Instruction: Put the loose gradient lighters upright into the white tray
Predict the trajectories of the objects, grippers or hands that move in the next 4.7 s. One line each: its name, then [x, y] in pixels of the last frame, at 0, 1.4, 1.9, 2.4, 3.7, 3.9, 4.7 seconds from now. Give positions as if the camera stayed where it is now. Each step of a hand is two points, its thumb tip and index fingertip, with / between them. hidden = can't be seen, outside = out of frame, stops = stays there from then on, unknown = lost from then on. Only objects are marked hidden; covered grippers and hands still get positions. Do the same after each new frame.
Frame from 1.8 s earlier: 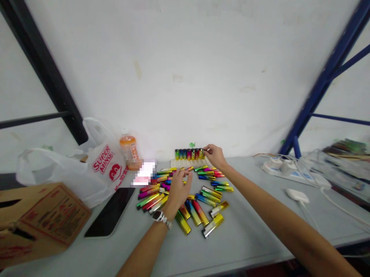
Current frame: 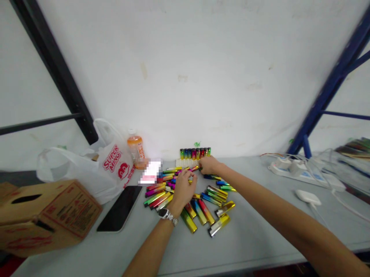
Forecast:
green-gold gradient lighter: [195, 168] [193, 179] [193, 178] [193, 180] [199, 154] [199, 154] [205, 155]
left hand: [195, 175]/[196, 179] [188, 167]/[193, 183] [191, 167]/[193, 180] unknown
right hand: [203, 171]/[202, 169] [196, 177]/[193, 175] [194, 179]/[193, 175] [192, 175]/[192, 173] [198, 153]/[196, 153] [199, 153]/[197, 153] [193, 185]/[195, 184]

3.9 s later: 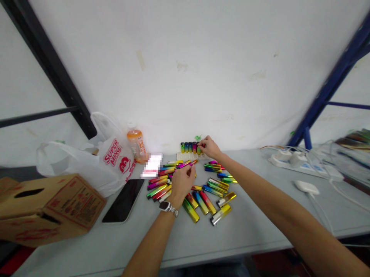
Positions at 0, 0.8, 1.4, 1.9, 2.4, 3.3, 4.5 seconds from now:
gold gradient lighter: hidden [193, 177] [191, 165] [190, 169] [189, 170] [195, 172] [206, 148]
left hand: [194, 167]/[194, 177] [190, 176]/[191, 170] [196, 163]/[197, 169] [188, 160]/[193, 176] [186, 160]/[191, 176] [191, 161]/[198, 175] [198, 168]/[201, 173]
right hand: [200, 147]/[198, 147] [194, 179]/[196, 177] [194, 172]/[197, 173] [197, 168]/[199, 176] [194, 171]/[198, 179] [196, 166]/[196, 165] [205, 145]/[204, 146]

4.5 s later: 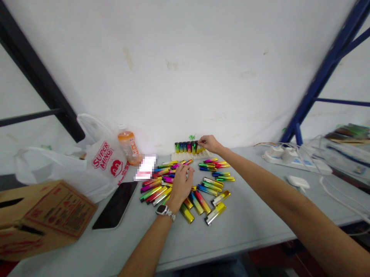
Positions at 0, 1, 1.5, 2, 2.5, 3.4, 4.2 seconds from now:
green-yellow gradient lighter: [206, 168] [204, 166] [189, 164] [180, 168] [180, 169] [186, 170] [193, 148]
left hand: [191, 168]/[194, 173] [193, 169]/[194, 173] [181, 162]/[182, 162] [177, 159]/[184, 174] [176, 159]/[181, 173] [180, 160]/[190, 168] [183, 164]/[190, 168]
right hand: [199, 144]/[198, 145] [203, 167]/[204, 166] [188, 166]/[188, 167] [186, 167]/[185, 167] [185, 172]/[184, 171] [190, 162]/[191, 159] [195, 148]/[192, 147]

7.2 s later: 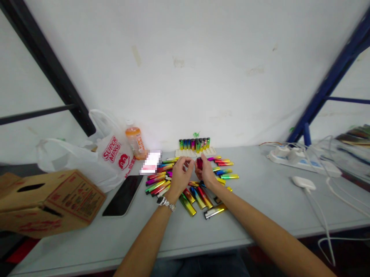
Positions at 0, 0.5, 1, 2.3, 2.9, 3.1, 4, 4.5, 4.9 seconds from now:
red-gold gradient lighter: [197, 162] [194, 160] [189, 144] [193, 144] [193, 144] [193, 144] [193, 144] [193, 144] hidden
blue-gold gradient lighter: hidden hidden hidden [206, 168] [194, 156] [195, 157] [201, 161] [194, 162] [182, 146]
left hand: [193, 161]/[193, 163] [192, 154]/[193, 155] [190, 143]/[192, 141] [187, 144]/[190, 139] [185, 159]/[187, 160] [186, 158]/[188, 160] [189, 162]/[190, 163] [197, 162]/[196, 159] [183, 145]/[183, 144]

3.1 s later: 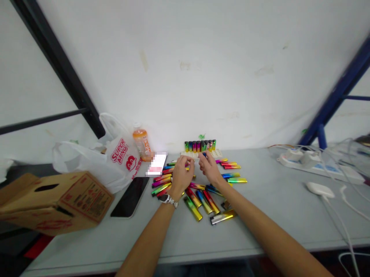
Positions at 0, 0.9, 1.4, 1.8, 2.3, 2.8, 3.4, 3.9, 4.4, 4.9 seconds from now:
blue-gold gradient lighter: [201, 160] [207, 165] [200, 166] [188, 149] [190, 148] stops
metallic gradient lighter: hidden hidden hidden hidden hidden hidden hidden [217, 179] [201, 165] [204, 163]
left hand: [192, 161]/[194, 163] [195, 165]/[197, 166] [203, 166]/[203, 162] [189, 148]/[189, 146] [192, 145]/[193, 144] [193, 145]/[194, 144] [191, 148]/[194, 143] [190, 152]/[192, 143] [192, 163]/[196, 161] [194, 163]/[198, 162]

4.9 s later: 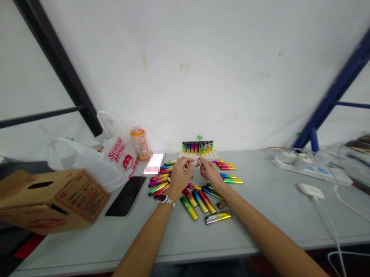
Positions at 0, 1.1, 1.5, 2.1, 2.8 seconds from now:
metallic gradient lighter: [201, 163] [205, 165] [199, 161] [196, 146] [198, 146]
left hand: [191, 163]/[195, 162] [196, 167]/[200, 166] [201, 162]/[199, 161] [196, 146]/[197, 144] [197, 147]/[198, 146]
right hand: [201, 156]/[200, 166] [206, 156]/[207, 171] [201, 158]/[200, 167] [208, 168]/[208, 171] [209, 177]/[212, 180]

